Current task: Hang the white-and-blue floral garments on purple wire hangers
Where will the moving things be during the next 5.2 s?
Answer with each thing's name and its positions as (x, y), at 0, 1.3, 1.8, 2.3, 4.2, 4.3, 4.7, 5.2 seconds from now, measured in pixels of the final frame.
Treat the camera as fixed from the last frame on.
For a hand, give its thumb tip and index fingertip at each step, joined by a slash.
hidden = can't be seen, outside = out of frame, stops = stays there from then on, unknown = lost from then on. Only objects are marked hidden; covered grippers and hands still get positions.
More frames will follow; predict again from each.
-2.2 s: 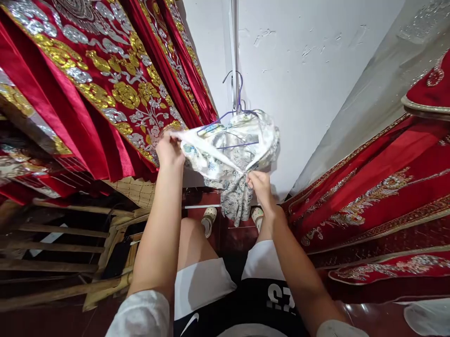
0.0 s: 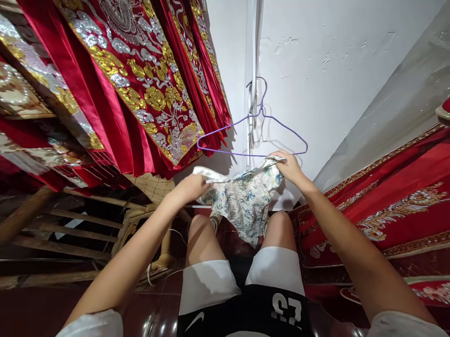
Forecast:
white-and-blue floral garment: (243, 197) (257, 185) (260, 178) (253, 178) (240, 178) (245, 179) (244, 179) (246, 171)
purple wire hanger: (255, 129) (261, 124) (256, 118) (254, 121) stops
left hand: (211, 185)/(206, 189) (215, 136)/(222, 136) (223, 131)/(223, 133) (206, 133)/(205, 138) unknown
right hand: (277, 165)/(268, 160) (299, 157)/(314, 127) (300, 142)/(289, 148) (301, 146)/(291, 144) (260, 197)/(257, 204) (257, 193)/(256, 201) (254, 204)/(253, 211) (254, 146)/(254, 156)

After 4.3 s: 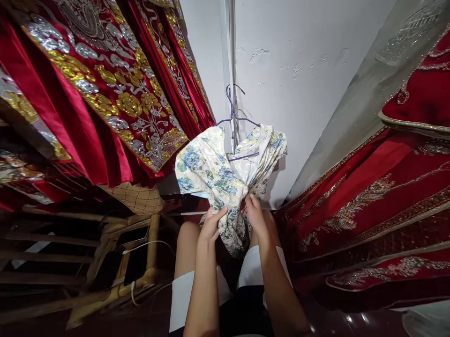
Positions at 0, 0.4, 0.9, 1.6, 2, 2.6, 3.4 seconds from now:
white-and-blue floral garment: (231, 183) (230, 183) (231, 174) (234, 174) (231, 179) (236, 209) (226, 190)
left hand: (225, 201)/(226, 198) (218, 210)/(209, 203) (243, 214)/(245, 216) (209, 130)/(213, 137) unknown
right hand: (244, 195)/(243, 203) (241, 206)/(240, 214) (237, 149)/(238, 159) (234, 160)/(237, 168) (236, 196)/(237, 205) (231, 177)/(232, 183) (251, 158)/(247, 157)

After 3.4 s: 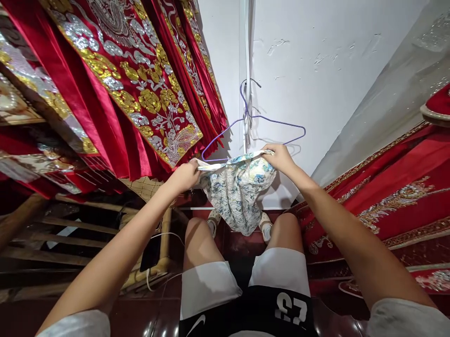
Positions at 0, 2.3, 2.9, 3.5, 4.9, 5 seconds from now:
white-and-blue floral garment: (238, 187) (201, 236) (247, 174) (236, 176) (246, 172) (247, 171)
purple wire hanger: (250, 129) (191, 175) (270, 103) (256, 122) stops
left hand: (200, 171)/(200, 174) (215, 136)/(224, 160) (217, 178)/(224, 178) (238, 206)/(229, 193) (248, 214)/(248, 208) (250, 214)/(251, 212)
right hand: (264, 155)/(259, 154) (243, 193)/(238, 156) (288, 135)/(295, 128) (252, 201)/(251, 197) (249, 203)/(250, 211) (254, 170)/(255, 177)

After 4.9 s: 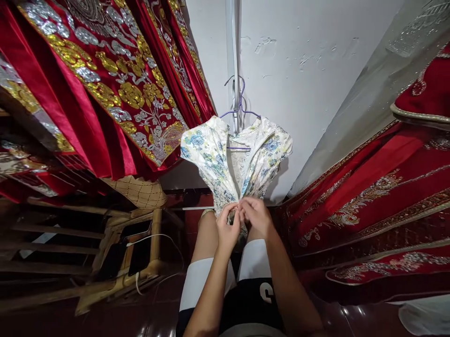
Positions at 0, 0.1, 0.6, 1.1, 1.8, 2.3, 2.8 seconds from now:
white-and-blue floral garment: (236, 168) (237, 168) (240, 171) (229, 163) (251, 199) (244, 193) (230, 181)
left hand: (239, 211)/(239, 205) (241, 210)/(242, 208) (235, 151)/(236, 139) (168, 126)/(183, 138) (251, 171)/(251, 174) (238, 196)/(228, 199) (193, 160)/(193, 162)
right hand: (240, 199)/(241, 207) (244, 167)/(245, 173) (242, 124)/(244, 136) (238, 174)/(240, 183) (251, 163)/(243, 179) (249, 157)/(247, 153) (257, 149)/(256, 149)

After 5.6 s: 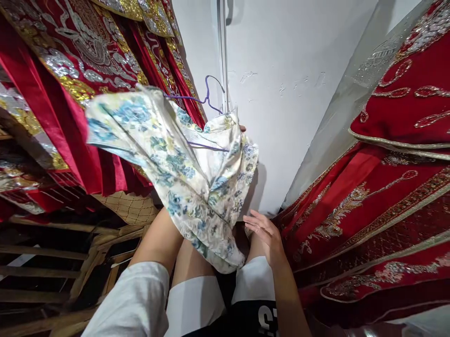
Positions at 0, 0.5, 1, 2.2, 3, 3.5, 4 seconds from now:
white-and-blue floral garment: hidden hidden (222, 187) (235, 182) (226, 183) (224, 184) (232, 181)
right hand: (258, 228)/(250, 214) (251, 227)/(242, 221) (232, 207)/(235, 218) (240, 212)/(245, 224) (244, 199)/(247, 206) (233, 151)/(227, 151) (232, 130)/(232, 135)

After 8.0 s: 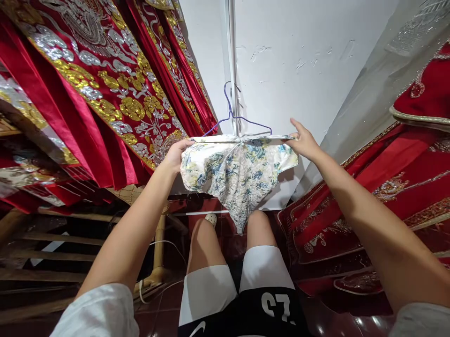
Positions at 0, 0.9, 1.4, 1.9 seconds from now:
white-and-blue floral garment: (239, 175) (231, 178) (247, 162) (240, 186)
purple wire hanger: (232, 124) (229, 118) (204, 105) (167, 136)
right hand: (280, 143)/(285, 124) (276, 155)/(268, 157) (295, 98)/(286, 104) (274, 185)/(245, 165)

